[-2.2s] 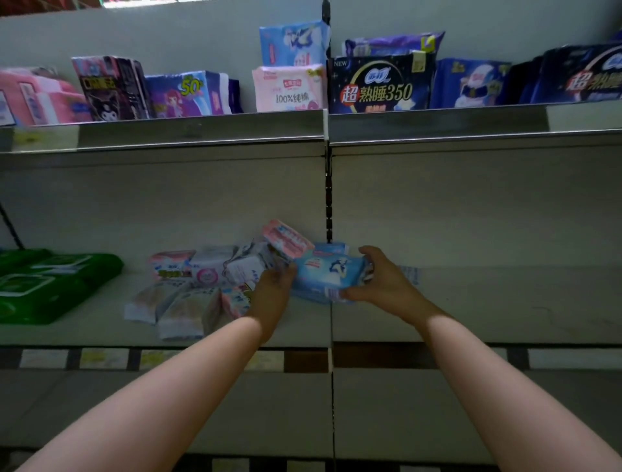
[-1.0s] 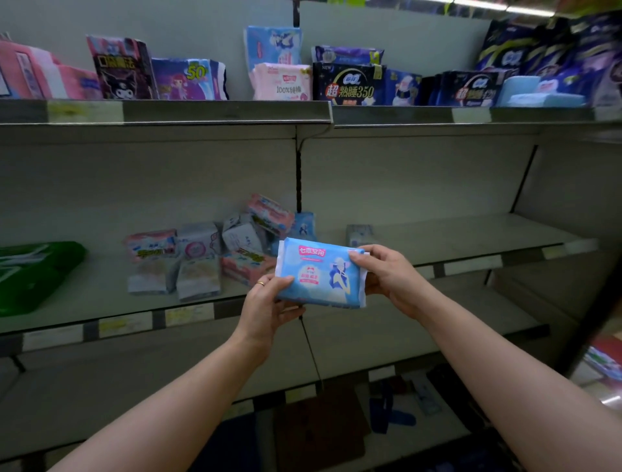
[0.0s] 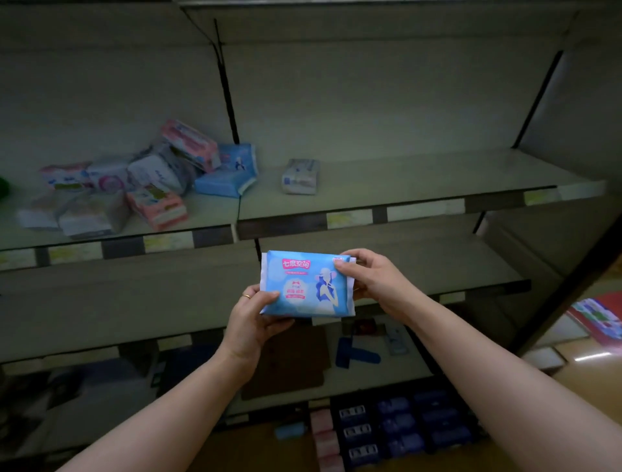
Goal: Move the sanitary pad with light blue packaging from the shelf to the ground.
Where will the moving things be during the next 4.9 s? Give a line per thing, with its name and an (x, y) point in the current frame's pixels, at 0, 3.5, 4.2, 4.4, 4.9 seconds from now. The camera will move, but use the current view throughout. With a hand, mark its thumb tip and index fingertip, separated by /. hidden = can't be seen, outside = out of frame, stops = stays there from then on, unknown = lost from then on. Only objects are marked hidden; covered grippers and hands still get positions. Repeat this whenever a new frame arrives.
light blue sanitary pad pack: (308, 284) (285, 447) stops
left hand: (280, 294)/(277, 291) (279, 439)/(283, 426) (260, 396)/(265, 381) (235, 359)/(241, 346) (147, 267)/(148, 253)
right hand: (332, 263)/(334, 263) (289, 425)/(288, 417) (282, 361)/(280, 350) (271, 324)/(267, 313) (200, 239)/(194, 227)

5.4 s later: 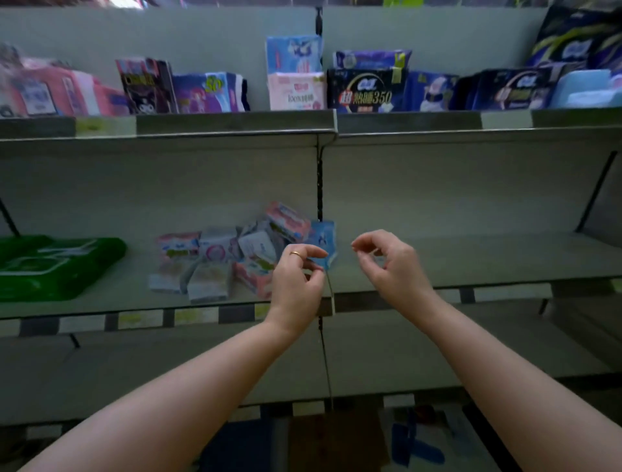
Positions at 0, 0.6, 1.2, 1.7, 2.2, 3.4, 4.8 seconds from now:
light blue sanitary pad pack: (320, 261) (320, 261) (309, 251) (327, 250) (354, 245) (344, 416) outside
left hand: (317, 265)/(325, 252) (305, 248)/(310, 238) (290, 245)/(293, 239) (298, 247)/(299, 240) (341, 247)/(336, 240) (321, 447)/(314, 415) outside
right hand: (359, 251)/(352, 245) (343, 241)/(339, 237) (308, 263)/(322, 238) (328, 241)/(334, 247) (367, 227)/(358, 246) (372, 426)/(363, 393) outside

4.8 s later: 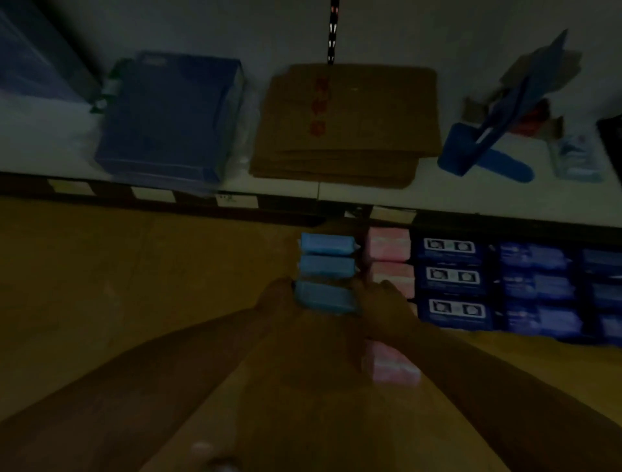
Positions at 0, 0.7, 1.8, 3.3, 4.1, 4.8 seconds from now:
left hand: (301, 300)/(294, 289) (307, 296)/(302, 286) (312, 271)/(308, 250) unknown
right hand: (342, 308)/(340, 277) (356, 325)/(359, 301) (347, 250)/(349, 248) unknown

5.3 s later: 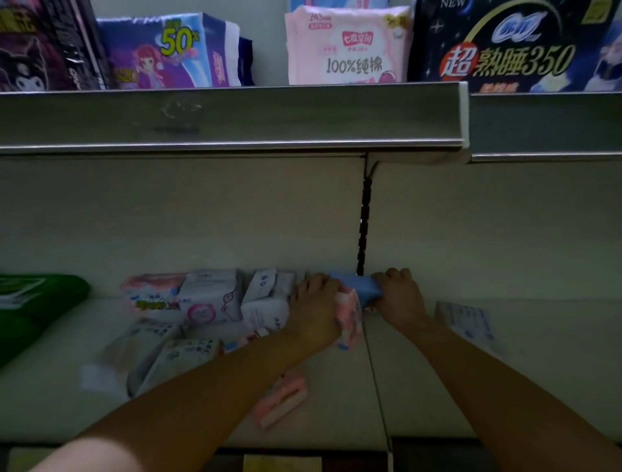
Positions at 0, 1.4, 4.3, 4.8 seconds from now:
light blue sanitary pad pack: (357, 287) outside outside outside
pink sanitary pad pack: (347, 316) (370, 387) stops
left hand: (341, 313)/(342, 276) outside outside outside
right hand: (372, 309)/(377, 291) outside/(482, 423) unknown

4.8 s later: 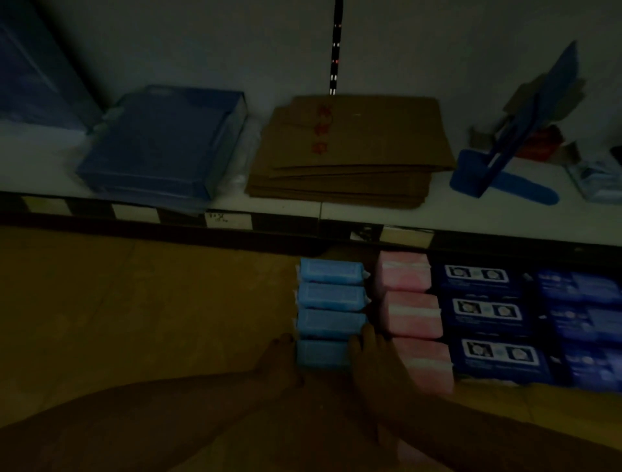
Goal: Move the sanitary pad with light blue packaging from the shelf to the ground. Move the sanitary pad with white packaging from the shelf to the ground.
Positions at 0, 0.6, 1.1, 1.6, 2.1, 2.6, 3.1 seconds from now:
light blue sanitary pad pack: (324, 353) (338, 350) (338, 350) (338, 350) hidden hidden hidden
left hand: (305, 374)/(292, 334) (334, 310)/(331, 271) unknown
right hand: (354, 425)/(357, 375) (435, 239)/(432, 223) unknown

